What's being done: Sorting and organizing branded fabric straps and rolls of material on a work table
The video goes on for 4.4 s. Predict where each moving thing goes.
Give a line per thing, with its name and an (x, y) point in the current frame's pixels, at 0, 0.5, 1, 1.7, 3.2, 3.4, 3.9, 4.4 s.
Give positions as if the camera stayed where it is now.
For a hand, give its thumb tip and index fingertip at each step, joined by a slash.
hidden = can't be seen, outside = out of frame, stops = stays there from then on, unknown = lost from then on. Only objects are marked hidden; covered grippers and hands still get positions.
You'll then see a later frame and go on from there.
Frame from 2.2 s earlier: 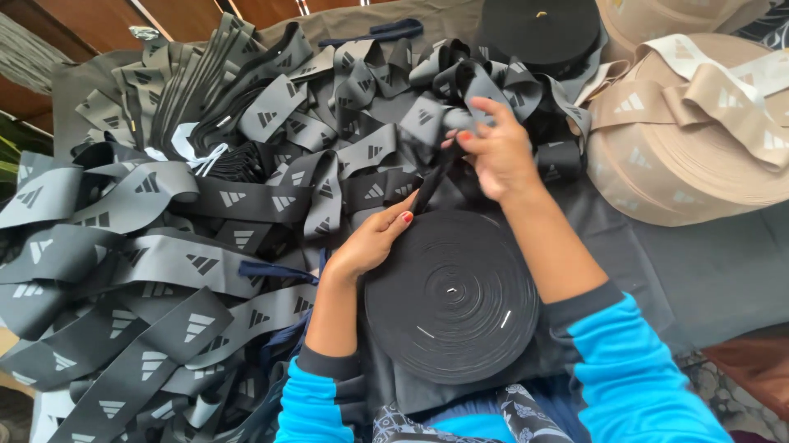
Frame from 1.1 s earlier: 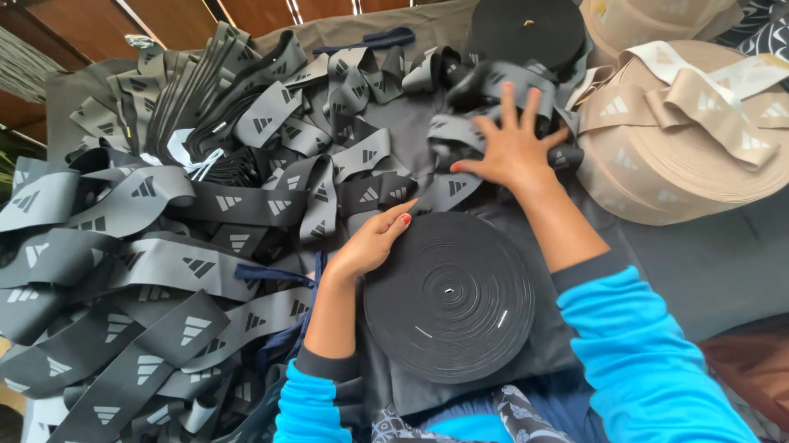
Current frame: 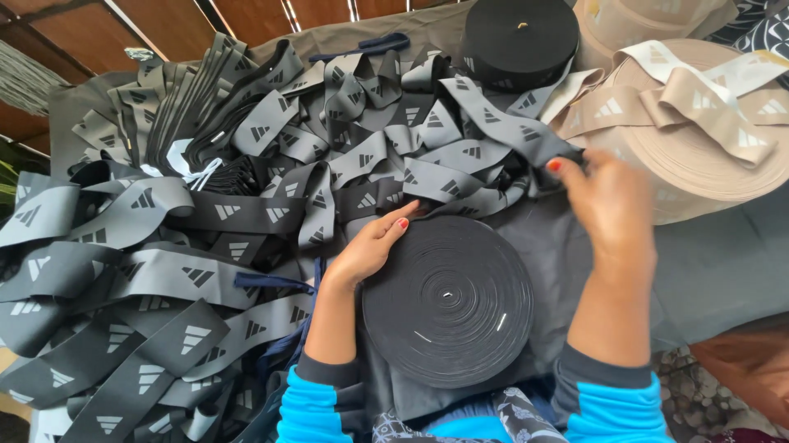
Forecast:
tangled grey logo strap: (481, 150) (477, 145) (482, 84) (478, 118) (455, 132) (455, 132) (460, 136) (452, 137)
right hand: (553, 160)/(578, 179) (447, 174)/(461, 136) (505, 88)/(518, 102) (412, 191)/(429, 123) (462, 197)/(443, 193) (438, 215)/(411, 184) (493, 217)/(480, 212) (447, 248)/(459, 192)

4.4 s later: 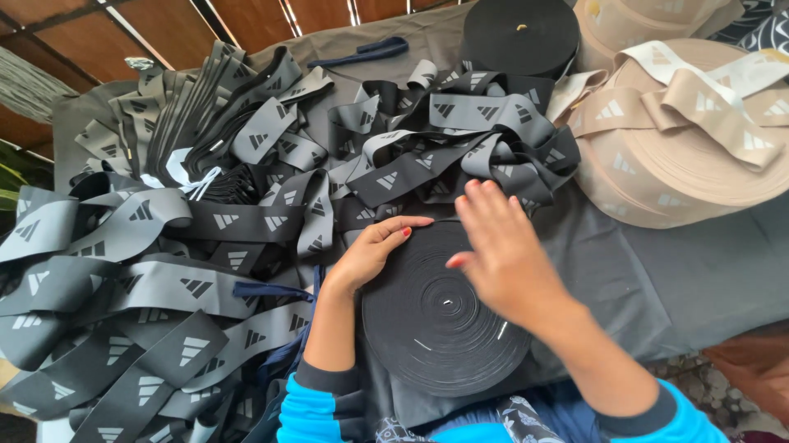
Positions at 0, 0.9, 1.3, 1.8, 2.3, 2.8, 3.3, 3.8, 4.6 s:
left hand: (409, 229)/(430, 220) (345, 198)/(419, 199) (389, 213)/(423, 208) (405, 229)/(427, 221) (405, 230)/(423, 219) (406, 229)/(424, 218) (405, 233)/(428, 222) (408, 234)/(423, 222) (406, 231)/(418, 219)
right hand: (447, 257)/(459, 200) (371, 340)/(368, 271) (361, 393)/(345, 329) (457, 311)/(468, 265) (458, 308)/(442, 260) (447, 297)/(461, 246) (455, 306)/(446, 265) (454, 301)/(429, 274) (453, 294)/(440, 251)

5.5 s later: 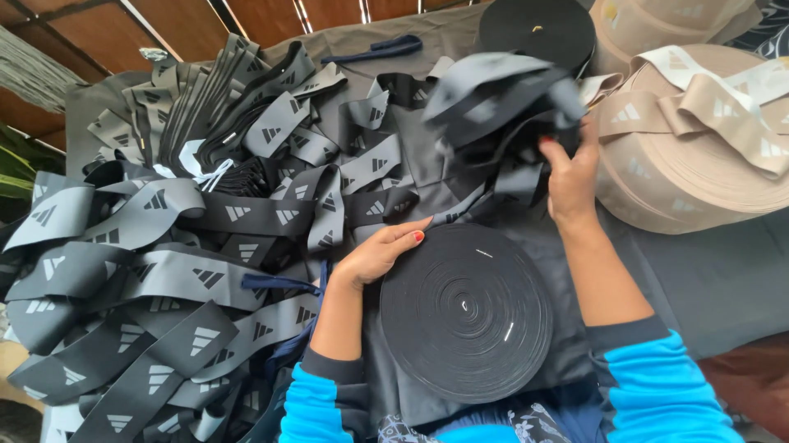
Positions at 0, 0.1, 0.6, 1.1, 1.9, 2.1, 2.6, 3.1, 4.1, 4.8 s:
tangled grey logo strap: (505, 117) (503, 123) (485, 131) (480, 104) (490, 137) (491, 135) (520, 117) (520, 140) (526, 126) (502, 146)
left hand: (420, 236)/(433, 222) (419, 237)/(432, 222) (420, 237)/(436, 223) (419, 237)/(437, 220) (420, 239)/(430, 212) (420, 238)/(429, 209) (423, 238)/(425, 201) (421, 235)/(439, 212) (423, 238)/(445, 222) (420, 237)/(443, 221)
right hand: (541, 143)/(560, 117) (555, 153)/(582, 119) (432, 174)/(456, 89) (473, 113)/(489, 84) (513, 143)/(492, 120) (440, 175)/(451, 140) (538, 127)/(563, 111) (577, 138)/(580, 115) (523, 135)/(515, 123) (492, 155)/(488, 142)

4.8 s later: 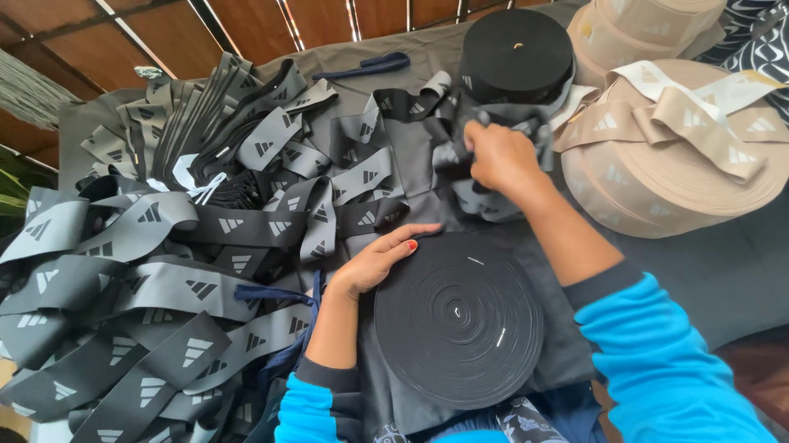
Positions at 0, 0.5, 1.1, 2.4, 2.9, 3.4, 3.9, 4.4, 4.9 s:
tangled grey logo strap: (491, 154) (483, 144) (483, 135) (499, 146) stops
left hand: (412, 243)/(434, 228) (416, 244)/(430, 216) (414, 241)/(435, 227) (414, 243)/(424, 208) (406, 227)/(420, 233) (423, 236)/(419, 231) (421, 232)/(421, 238) (413, 238)/(432, 230) (414, 236)/(433, 228)
right hand: (481, 162)/(477, 150) (524, 144)/(562, 128) (467, 174)/(459, 130) (460, 235)/(448, 206) (440, 269)/(444, 223) (442, 268)/(456, 214) (488, 297)/(507, 251) (434, 403)/(426, 337) (464, 305)/(476, 258)

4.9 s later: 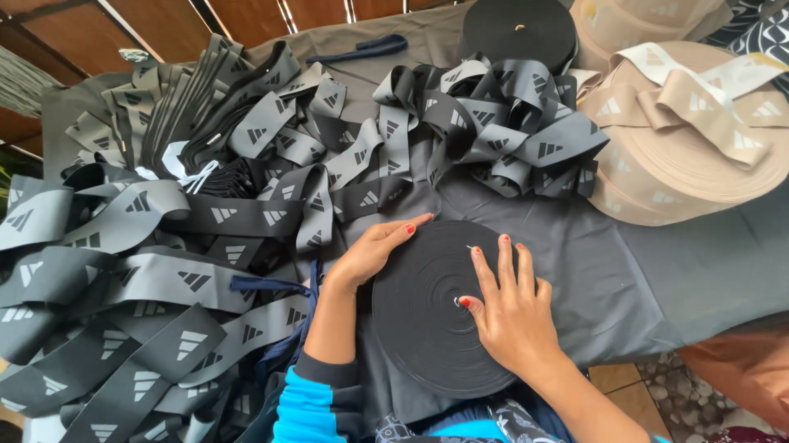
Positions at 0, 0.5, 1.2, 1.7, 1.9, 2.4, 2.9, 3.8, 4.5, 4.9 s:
large black elastic roll: (457, 305) (466, 295) (465, 293) (466, 293) (465, 295) (461, 290) (463, 289) (469, 294) stops
tangled grey logo strap: (508, 127) (508, 127) (508, 127) (508, 127) (508, 127) (508, 127) (508, 127) (496, 119) (513, 138) (481, 140)
right hand: (463, 297)/(476, 250) (464, 287)/(447, 241) (427, 254)/(429, 203) (433, 281)/(435, 227) (479, 293)/(498, 242) (468, 297)/(473, 244) (462, 289)/(448, 236) (549, 67)/(540, 49) (419, 189)/(399, 147) (436, 107)/(442, 108)

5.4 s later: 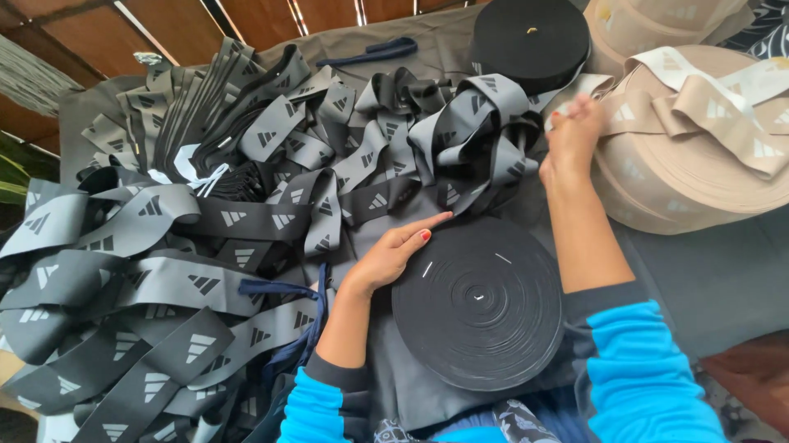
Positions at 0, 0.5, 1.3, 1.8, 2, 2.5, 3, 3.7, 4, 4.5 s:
tangled grey logo strap: (478, 135) (483, 135) (501, 113) (475, 174) (469, 169) (493, 116) (498, 124) (534, 134) (520, 147) (529, 135)
left hand: (430, 231)/(448, 213) (429, 233)/(447, 215) (429, 231)/(446, 215) (426, 232)/(419, 249) (426, 231)/(433, 242) (426, 232)/(443, 218) stops
right hand: (549, 121)/(577, 96) (469, 202)/(425, 138) outside (508, 199)/(456, 174) (502, 135)/(484, 130) (586, 84)/(582, 28) (493, 167)/(498, 142) (784, 32)/(771, 23) (582, 117)/(556, 93) (540, 153)/(536, 128)

